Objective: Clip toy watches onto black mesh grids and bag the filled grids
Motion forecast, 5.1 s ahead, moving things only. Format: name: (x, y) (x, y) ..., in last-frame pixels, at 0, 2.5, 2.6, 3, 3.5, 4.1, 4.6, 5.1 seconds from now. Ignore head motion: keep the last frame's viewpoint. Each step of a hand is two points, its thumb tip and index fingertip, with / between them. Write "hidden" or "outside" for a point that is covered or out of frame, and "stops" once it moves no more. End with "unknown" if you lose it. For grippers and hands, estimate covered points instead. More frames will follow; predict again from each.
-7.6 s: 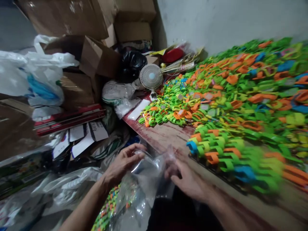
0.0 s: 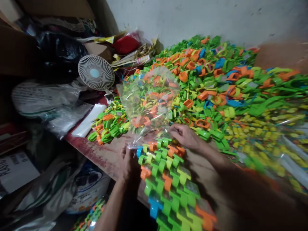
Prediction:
clear plastic bag: (149, 108) (173, 167) (168, 171) (165, 172) (165, 175) (170, 183) (171, 212) outside
mesh grid filled with toy watches: (171, 186) outside outside outside outside outside outside outside
left hand: (136, 141)/(134, 148) (146, 217)/(147, 227) (145, 227)/(145, 230) (135, 204)/(138, 205) (135, 199)/(134, 197) (137, 201)/(136, 204) outside outside
right hand: (169, 132)/(170, 136) (191, 218)/(188, 222) (191, 215)/(187, 211) (191, 195)/(188, 193) (189, 186)/(190, 188) (205, 206)/(209, 223) unknown

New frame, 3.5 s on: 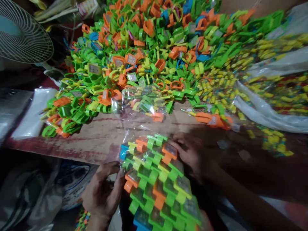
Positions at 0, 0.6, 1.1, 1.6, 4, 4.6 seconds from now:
clear plastic bag: (147, 141) (152, 146) (157, 167) (139, 195) (126, 151) (131, 144)
mesh grid filled with toy watches: (156, 183) (157, 185) (155, 192) (145, 219) (108, 143) (116, 138)
left hand: (120, 172)/(118, 170) (122, 172)/(122, 175) outside outside (115, 180)/(134, 185) (115, 171)/(139, 175)
right hand: (170, 142)/(172, 144) (184, 151)/(188, 162) unknown

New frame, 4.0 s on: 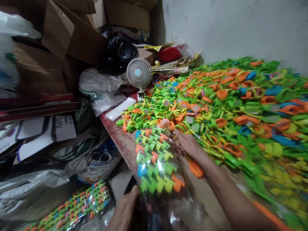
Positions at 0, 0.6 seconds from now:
mesh grid filled with toy watches: (156, 160) (163, 160)
left hand: (145, 195)/(148, 215) (151, 186)/(162, 210)
right hand: (175, 131)/(177, 146) (167, 137)/(168, 141)

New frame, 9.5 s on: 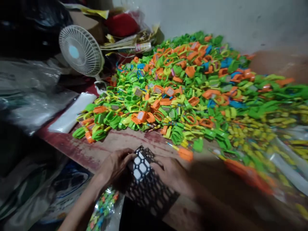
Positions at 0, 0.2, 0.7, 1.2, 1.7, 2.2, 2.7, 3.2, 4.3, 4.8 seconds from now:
empty black mesh grid: (150, 183) (135, 185) (148, 188) (149, 180) (149, 180) (149, 180) (149, 180) (148, 175) (152, 179) (152, 179)
orange toy watch: (186, 155) (186, 155) (177, 161) (184, 162) stops
orange toy watch: hidden hidden hidden hidden (158, 133) (146, 134) (141, 149) (122, 149) (120, 151) (130, 149)
green toy watch: hidden hidden hidden hidden (196, 133) (186, 134) (155, 146) (165, 159) (165, 155) (166, 155)
left hand: (136, 154)/(136, 158) (137, 149)/(139, 152) (146, 159)/(146, 148) (170, 136)/(171, 131) (162, 142)/(167, 135) (150, 135)/(148, 125) (138, 151)/(140, 140) (132, 155)/(133, 152) (127, 154)/(129, 151) (132, 153)/(133, 156)
right hand: (153, 165)/(154, 172) (165, 158)/(165, 159) (178, 161)/(176, 161) unknown

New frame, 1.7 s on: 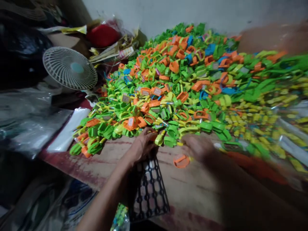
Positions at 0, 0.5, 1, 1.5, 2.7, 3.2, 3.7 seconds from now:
orange toy watch: (151, 136) (135, 141) (131, 158) (114, 160) (114, 162) (124, 158) (125, 158)
green toy watch: (191, 129) (178, 133) (146, 152) (160, 163) (160, 158) (162, 158) (145, 146)
left hand: (156, 145)/(160, 137) (138, 141)/(138, 131) (125, 161)/(130, 148) (123, 165)/(126, 161) (121, 164)/(124, 160) (126, 162)/(128, 165) (125, 165)/(129, 159)
right hand: (186, 145)/(185, 146) (163, 146)/(165, 145) (136, 175)/(137, 177) (145, 174)/(144, 173) (147, 172)/(150, 176) (148, 174)/(149, 174) (133, 157)/(134, 158)

